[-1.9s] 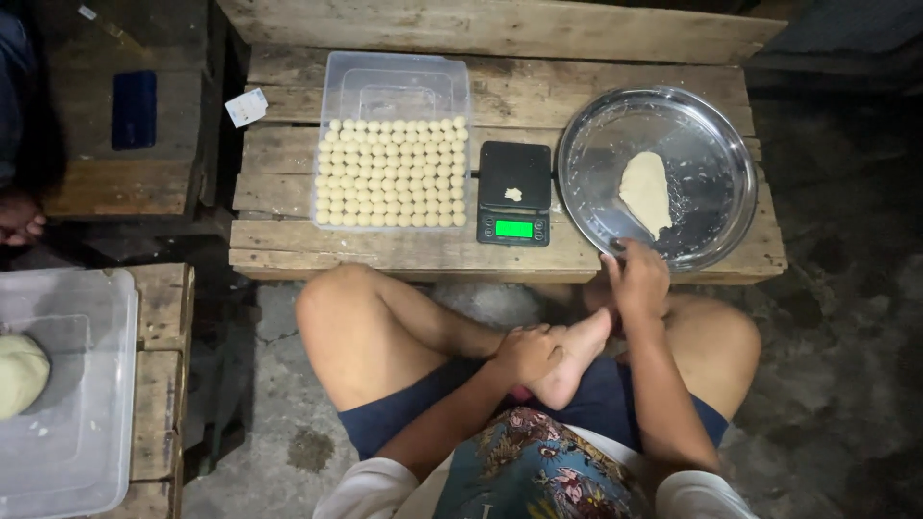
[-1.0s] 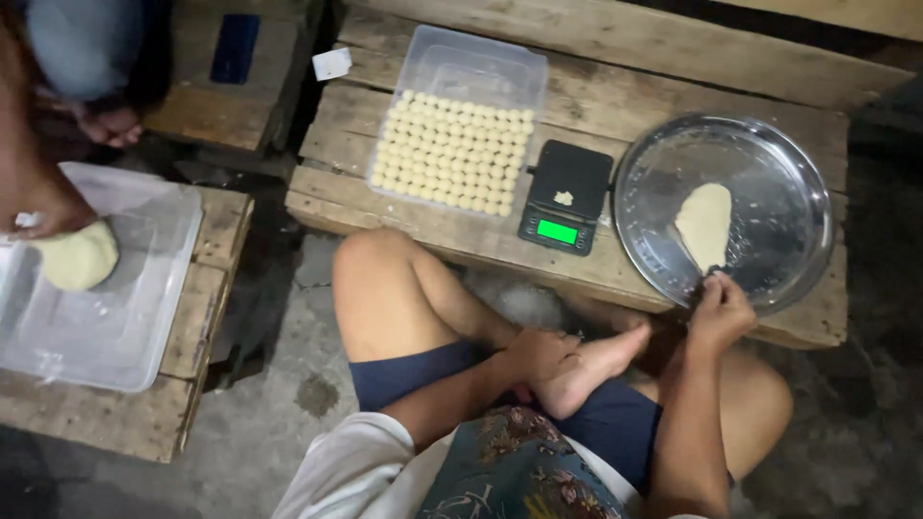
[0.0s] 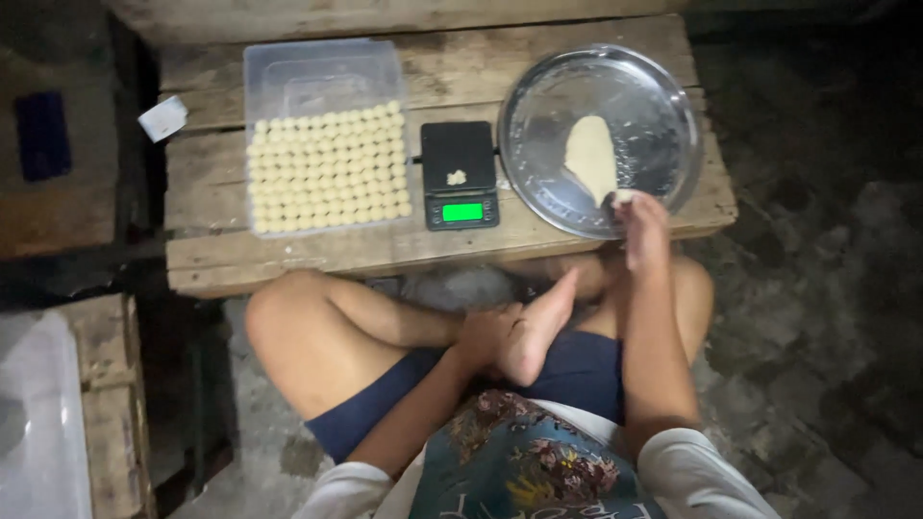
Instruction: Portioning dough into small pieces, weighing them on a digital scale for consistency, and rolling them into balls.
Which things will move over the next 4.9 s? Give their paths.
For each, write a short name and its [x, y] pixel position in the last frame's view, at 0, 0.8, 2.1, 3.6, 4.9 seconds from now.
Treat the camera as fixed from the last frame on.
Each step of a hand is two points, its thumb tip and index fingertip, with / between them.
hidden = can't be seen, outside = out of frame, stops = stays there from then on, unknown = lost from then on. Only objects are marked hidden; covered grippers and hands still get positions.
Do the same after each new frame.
left hand: [525, 326]/[519, 315] [523, 325]/[516, 318] [521, 327]/[513, 314] [519, 327]/[511, 315] [515, 331]/[509, 330]
right hand: [632, 199]/[635, 198] [456, 153]/[458, 159] [628, 200]/[622, 194] [601, 194]/[605, 193] [451, 169]/[454, 155]

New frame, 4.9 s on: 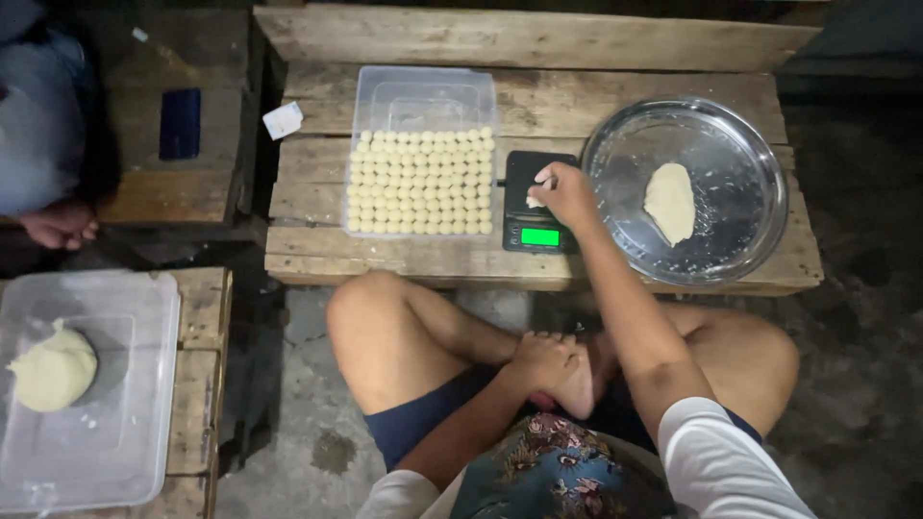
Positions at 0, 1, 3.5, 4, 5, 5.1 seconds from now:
left hand: [577, 358]/[570, 357] [569, 347]/[572, 328] [618, 391]/[640, 342] [608, 380]/[622, 343] [466, 297]/[468, 280] [441, 264]/[441, 253]
right hand: [534, 194]/[538, 182] [550, 195]/[552, 178] [606, 357]/[606, 360] [600, 378]/[648, 344] [532, 330]/[540, 332] [532, 329]/[533, 327]

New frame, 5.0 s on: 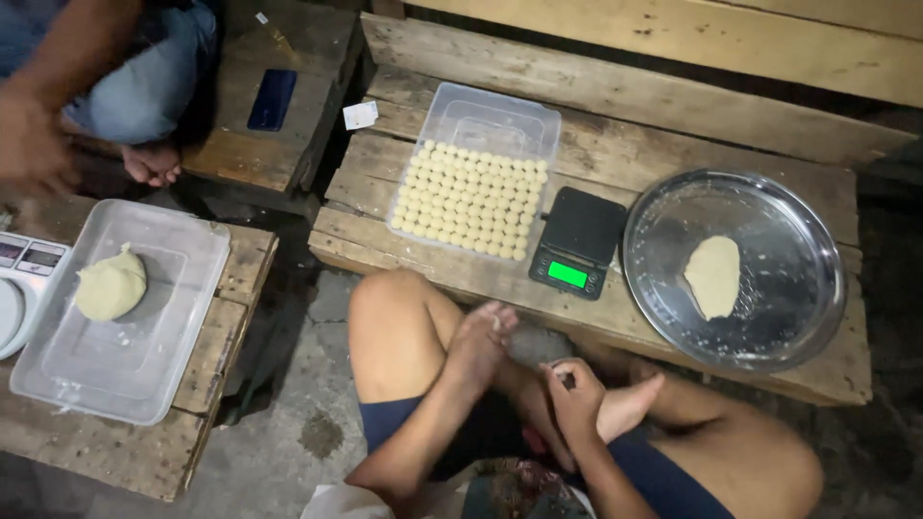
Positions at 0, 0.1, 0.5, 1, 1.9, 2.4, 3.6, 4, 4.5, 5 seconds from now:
left hand: [490, 322]/[497, 306] [475, 284]/[478, 274] [518, 153]/[521, 140] [553, 154]/[550, 143] [530, 292]/[531, 277] [529, 307]/[531, 286] [530, 318]/[522, 291] [545, 330]/[532, 330] [677, 386]/[691, 338] [676, 384]/[679, 343]
right hand: [546, 372]/[553, 376] [547, 371]/[547, 369] [553, 359]/[553, 351] [585, 328]/[637, 318] [553, 360]/[551, 380] [583, 310]/[595, 318] [595, 331]/[607, 340] [730, 321]/[729, 321] [701, 286]/[704, 280] [692, 296]/[705, 281]

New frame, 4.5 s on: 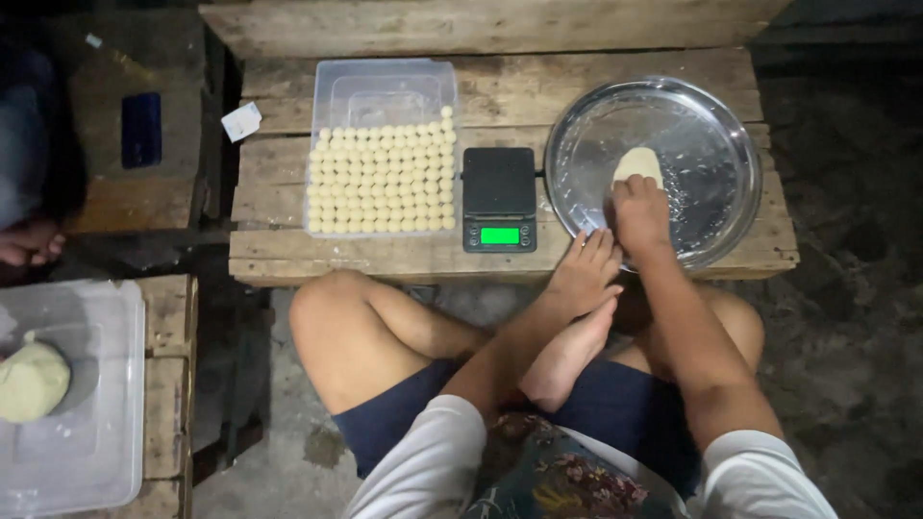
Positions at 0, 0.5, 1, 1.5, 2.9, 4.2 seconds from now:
small dough piece: hidden hidden [633, 221] [564, 170] [502, 188] [502, 188]
left hand: [619, 293]/[620, 246] [619, 292]/[612, 254] [623, 288]/[616, 247] [567, 347]/[577, 307] [558, 341]/[550, 331] [551, 340]/[544, 328]
right hand: [617, 194]/[618, 188] [611, 207]/[618, 189] [627, 223]/[631, 215] [574, 175]/[581, 151] [613, 217]/[628, 194] [654, 224]/[661, 227]

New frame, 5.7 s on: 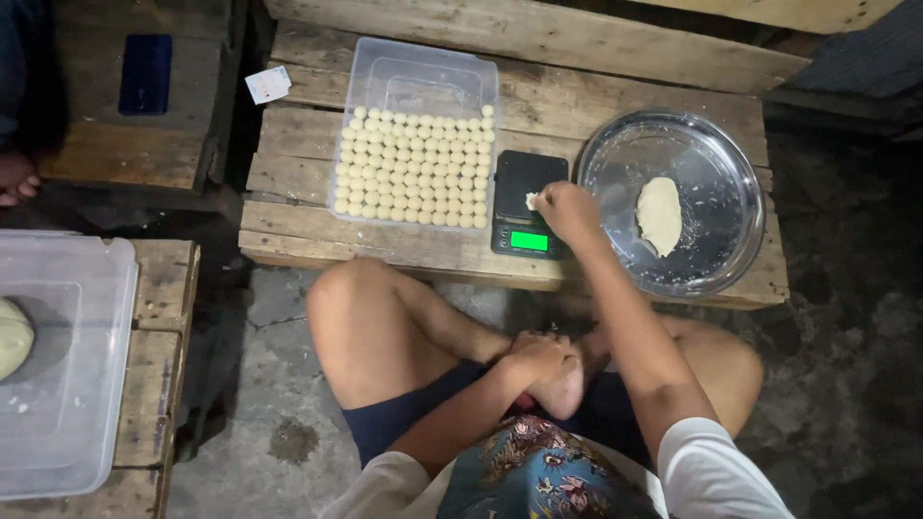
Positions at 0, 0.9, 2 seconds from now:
right hand: [538, 202]/[545, 208] [647, 290]/[664, 300] [670, 263]/[667, 271]

